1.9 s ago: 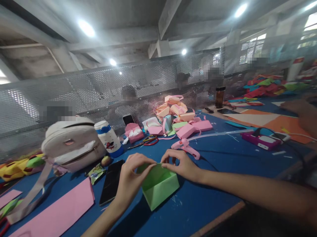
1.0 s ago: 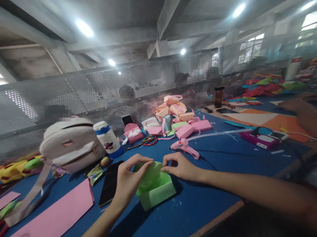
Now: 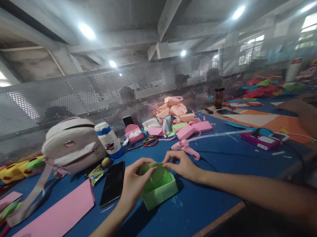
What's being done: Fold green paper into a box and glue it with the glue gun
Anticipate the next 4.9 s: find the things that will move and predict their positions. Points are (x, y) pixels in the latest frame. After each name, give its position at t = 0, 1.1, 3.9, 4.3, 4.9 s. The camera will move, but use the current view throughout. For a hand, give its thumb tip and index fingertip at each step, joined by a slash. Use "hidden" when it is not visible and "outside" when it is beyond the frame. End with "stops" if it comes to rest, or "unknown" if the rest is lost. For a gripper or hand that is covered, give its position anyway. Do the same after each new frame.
green paper box: (158, 186) (164, 181) (170, 187) stops
left hand: (156, 167)/(155, 166) (160, 167)/(160, 168) (155, 171)/(162, 177) (154, 172)/(161, 178) (155, 173)/(161, 180)
right hand: (161, 164)/(164, 167) (160, 158)/(164, 160) (150, 166)/(141, 169) (149, 165)/(147, 168) (152, 163)/(145, 173)

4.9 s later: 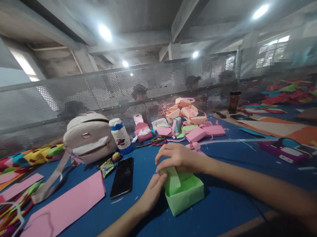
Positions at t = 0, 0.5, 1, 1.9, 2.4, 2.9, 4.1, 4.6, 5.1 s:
green paper box: (183, 190) (184, 192) (183, 192) (169, 173) (167, 175) (168, 174) (170, 173) (170, 174) (171, 177)
left hand: (167, 172)/(171, 180) (167, 173)/(171, 180) (166, 171)/(170, 176) (159, 167)/(163, 171) (161, 166)/(165, 167) (160, 165)/(165, 172) (163, 167)/(168, 164) (164, 168)/(169, 165) (159, 164)/(160, 160)
right hand: (164, 162)/(157, 171) (161, 166)/(162, 171) (161, 167)/(162, 169) (163, 152)/(162, 152) (160, 161)/(157, 158) (161, 159)/(159, 159) (160, 166)/(159, 164) (161, 161)/(159, 161) (160, 157)/(157, 148)

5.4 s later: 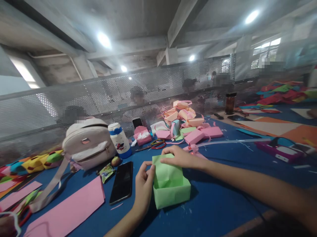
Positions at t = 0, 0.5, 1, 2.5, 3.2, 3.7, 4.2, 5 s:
green paper box: (170, 182) (170, 195) (170, 191) (170, 195) (166, 196) (164, 197) (163, 198) (164, 190)
left hand: (157, 165)/(156, 168) (163, 167)/(159, 171) (161, 167)/(162, 167) (160, 165)/(156, 176) (163, 166)/(159, 173) (162, 165)/(152, 175) (160, 163)/(153, 175) (158, 165)/(157, 163)
right hand: (160, 162)/(163, 163) (162, 168)/(165, 170) (161, 161)/(164, 166) (161, 161)/(163, 162) (160, 165)/(163, 166) (159, 168)/(164, 168) (160, 166)/(164, 166) (159, 161)/(162, 158)

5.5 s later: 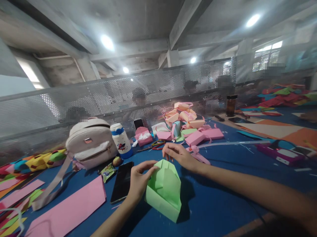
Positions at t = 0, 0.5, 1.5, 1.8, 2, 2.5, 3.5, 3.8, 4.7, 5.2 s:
green paper box: (164, 190) (165, 186) (165, 178) (164, 172) (165, 173) (166, 174) (166, 178) stops
left hand: (158, 166)/(158, 165) (156, 165)/(158, 164) (156, 163)/(157, 164) (156, 163)/(155, 165) (157, 163)/(156, 166) (157, 163)/(157, 170) (157, 165)/(158, 173) (158, 166)/(159, 171) (155, 165)/(154, 165) (155, 164)/(155, 167)
right hand: (164, 149)/(165, 158) (167, 146)/(167, 159) (160, 161)/(164, 162) (160, 161)/(159, 159) (158, 164)/(156, 159) (160, 159)/(159, 157) (160, 162)/(160, 163) (160, 163)/(160, 164) (159, 164)/(161, 165) (163, 159)/(159, 160)

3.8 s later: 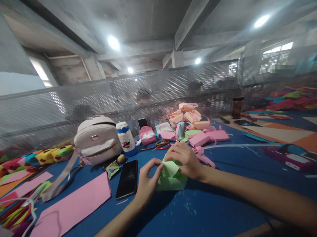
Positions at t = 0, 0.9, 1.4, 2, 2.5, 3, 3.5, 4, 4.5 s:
left hand: (163, 164)/(164, 170) (161, 163)/(159, 164) (161, 162)/(161, 165) (162, 164)/(164, 166) (161, 164)/(161, 163) (163, 164)/(163, 165) (163, 164)/(162, 169) (160, 161)/(160, 166) (158, 159)/(159, 161)
right hand: (166, 161)/(165, 162) (165, 163)/(166, 164) (169, 157)/(165, 158) (164, 158)/(166, 158) (164, 158)/(168, 158) (165, 159)/(165, 153) (165, 157)/(166, 159) (165, 155)/(165, 155) (164, 159)/(166, 163)

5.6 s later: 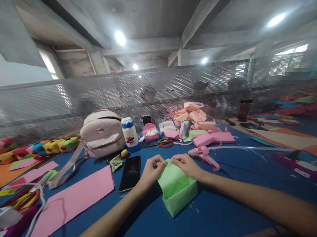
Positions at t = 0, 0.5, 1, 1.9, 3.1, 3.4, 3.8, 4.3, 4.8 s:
green paper box: (177, 186) (172, 184) (167, 181) (169, 183) (172, 180) (172, 180) (172, 181) (171, 179) (169, 176)
pink glue gun: (204, 154) (204, 154) (204, 154) (204, 154) (188, 158) (188, 158) (186, 156) (188, 157) (189, 158)
left hand: (170, 160)/(164, 167) (167, 158)/(160, 164) (165, 160)/(162, 158) (164, 169)/(163, 168) (163, 168)/(166, 170) (163, 167)/(167, 170) (164, 167)/(167, 170) (162, 166)/(166, 168) (160, 163)/(165, 165)
right hand: (169, 160)/(174, 168) (170, 159)/(172, 168) (168, 165)/(175, 171) (221, 162)/(218, 160) (186, 163)/(189, 172) (186, 163)/(191, 171) (185, 160)/(192, 170) (187, 161)/(191, 170) (190, 161)/(193, 172)

